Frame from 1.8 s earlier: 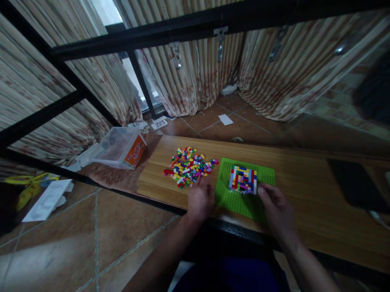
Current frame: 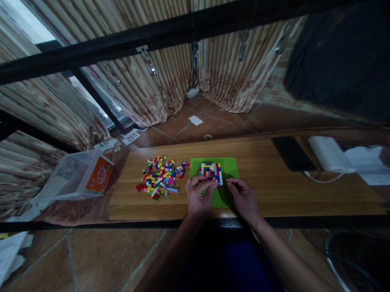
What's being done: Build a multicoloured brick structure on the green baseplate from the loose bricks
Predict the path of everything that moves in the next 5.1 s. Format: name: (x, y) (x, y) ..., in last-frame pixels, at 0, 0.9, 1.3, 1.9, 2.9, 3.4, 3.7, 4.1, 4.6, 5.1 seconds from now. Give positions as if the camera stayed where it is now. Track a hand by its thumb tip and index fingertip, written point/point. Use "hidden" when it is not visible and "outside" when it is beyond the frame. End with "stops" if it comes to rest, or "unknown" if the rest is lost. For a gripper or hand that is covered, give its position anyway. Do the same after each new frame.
small yellow brick: hidden hidden hidden hidden hidden (226, 188) (223, 185) (212, 182) (214, 183) hidden
left hand: (214, 185)/(216, 182) (213, 184)/(216, 182) (212, 185)/(215, 183) (211, 186)/(213, 183) (201, 189)/(202, 178) stops
right hand: (228, 183)/(226, 183) (228, 184)/(225, 183) (228, 184)/(225, 184) (220, 186)/(215, 180) (233, 198)/(230, 196) (227, 183)/(226, 187) (224, 184)/(224, 186) (215, 183)/(215, 183) (215, 183)/(216, 182) (220, 183)/(220, 178)

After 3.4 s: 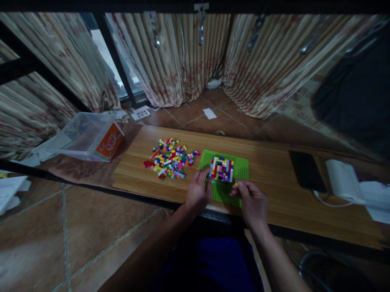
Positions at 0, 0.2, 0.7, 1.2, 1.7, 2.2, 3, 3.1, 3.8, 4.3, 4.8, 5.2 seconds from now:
green baseplate with brick structure: (223, 176) (223, 176) (223, 176) (223, 176) (223, 176) (223, 176) (223, 176) (223, 176) (223, 192) (216, 189) (221, 186) (221, 186)
small yellow brick: (236, 185) (233, 182) (222, 176) (223, 178) hidden hidden hidden hidden hidden hidden hidden hidden
left hand: (209, 181)/(212, 170) (210, 181)/(212, 170) (210, 182)/(213, 170) (209, 182)/(213, 171) (209, 182)/(213, 171) (209, 183)/(212, 170) (209, 183)/(212, 171) (210, 184)/(212, 171) (211, 177)/(217, 168) (213, 169)/(214, 161) (220, 168)/(224, 159) (220, 169)/(224, 160)
right hand: (238, 181)/(234, 184) (235, 181)/(232, 183) (225, 178)/(224, 177) (225, 178)/(225, 177) (230, 179)/(229, 174) (226, 179)/(228, 174) (229, 177)/(231, 170) (231, 171)/(233, 164) (237, 186)/(238, 182) (230, 172)/(229, 165) (229, 169)/(224, 163) (229, 170)/(224, 165)

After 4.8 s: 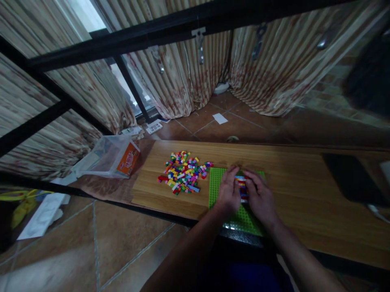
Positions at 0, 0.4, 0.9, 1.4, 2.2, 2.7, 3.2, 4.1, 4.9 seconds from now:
long red brick: (163, 178) (163, 178) (163, 178) (163, 180) (164, 178) (195, 195) (177, 198) (232, 198) (232, 180)
left hand: (236, 180)/(239, 169) (237, 181)/(240, 170) (217, 185)/(215, 172) (159, 185)/(165, 178) (165, 181)/(167, 179) (194, 202)/(195, 198) (176, 204)/(178, 201) (230, 202)/(233, 202) (227, 185)/(229, 176)
right hand: (247, 180)/(241, 173) (247, 182)/(241, 175) (229, 177)/(232, 165) (222, 178)/(228, 168) (225, 175)/(225, 170) (193, 199)/(194, 204) (199, 185)/(201, 188) (240, 203)/(234, 201) (237, 187)/(239, 189)

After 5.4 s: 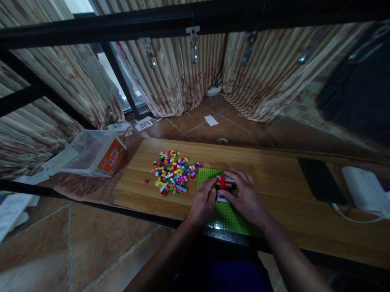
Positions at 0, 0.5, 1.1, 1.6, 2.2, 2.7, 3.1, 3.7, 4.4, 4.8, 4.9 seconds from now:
left hand: (214, 189)/(218, 179) (217, 192)/(219, 181) (220, 194)/(220, 182) (222, 196)/(220, 183) (222, 198)/(220, 185) (217, 208)/(214, 187) (234, 198)/(222, 174) (196, 201)/(198, 186) (186, 191)/(190, 189) (188, 184)/(195, 181) (188, 178)/(194, 175)
right hand: (221, 190)/(223, 174) (219, 188)/(216, 177) (220, 188)/(217, 175) (218, 188)/(217, 176) (218, 190)/(216, 176) (241, 183)/(239, 176) (246, 187)/(241, 182) (243, 189)/(238, 186) stops

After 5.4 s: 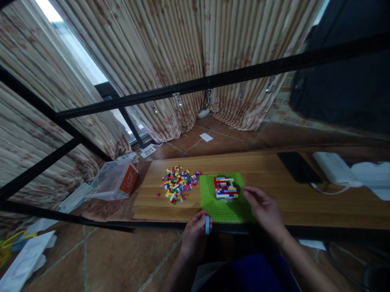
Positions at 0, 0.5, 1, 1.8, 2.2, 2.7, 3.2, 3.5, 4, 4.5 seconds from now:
long light blue brick: (207, 225) (219, 228) (226, 210) (224, 201) (219, 181) (218, 182) hidden hidden hidden (219, 185)
left hand: (208, 216)/(206, 213) (221, 218)/(221, 214) (223, 209)/(225, 205) (224, 203)/(224, 199) (210, 186)/(209, 181) (215, 186)/(212, 176) (222, 190)/(219, 180) (224, 192)/(219, 181) (206, 207)/(202, 192) (179, 207)/(165, 194)
right hand: (244, 193)/(242, 190) (220, 238)/(219, 216) (226, 219)/(223, 202) (225, 211)/(221, 194) (219, 188)/(218, 177) (217, 187)/(215, 180) (220, 188)/(215, 181) (219, 189)/(215, 181) (215, 188)/(213, 184) (180, 190)/(179, 189)

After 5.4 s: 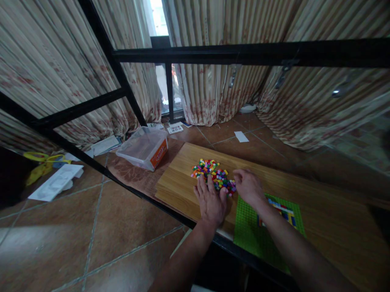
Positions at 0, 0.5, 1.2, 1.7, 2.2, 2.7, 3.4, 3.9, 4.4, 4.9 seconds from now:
small lime green brick: hidden hidden hidden hidden hidden hidden (223, 190) (279, 260) (292, 276) (318, 243)
small red brick: hidden hidden hidden hidden hidden hidden (220, 193) (270, 257) (255, 244) hidden
pile of loose multicoloured bricks: (214, 177) (212, 182) (212, 187) (214, 185) stops
left hand: (223, 190)/(210, 177) (202, 162)/(202, 157) (215, 165)/(220, 166) (206, 160)/(210, 159) (196, 168)/(198, 165) (193, 174)/(196, 172) (220, 198)/(216, 183) (277, 269)/(276, 262) (264, 252)/(254, 243) (228, 208)/(231, 206)
right hand: (236, 176)/(231, 174) (224, 180)/(223, 175) (223, 175)/(215, 167) (223, 166)/(216, 161) (223, 169)/(219, 169) (214, 167)/(213, 168) (225, 193)/(222, 191) (284, 271)/(274, 258) (307, 287)/(284, 259) (330, 246)/(318, 235)

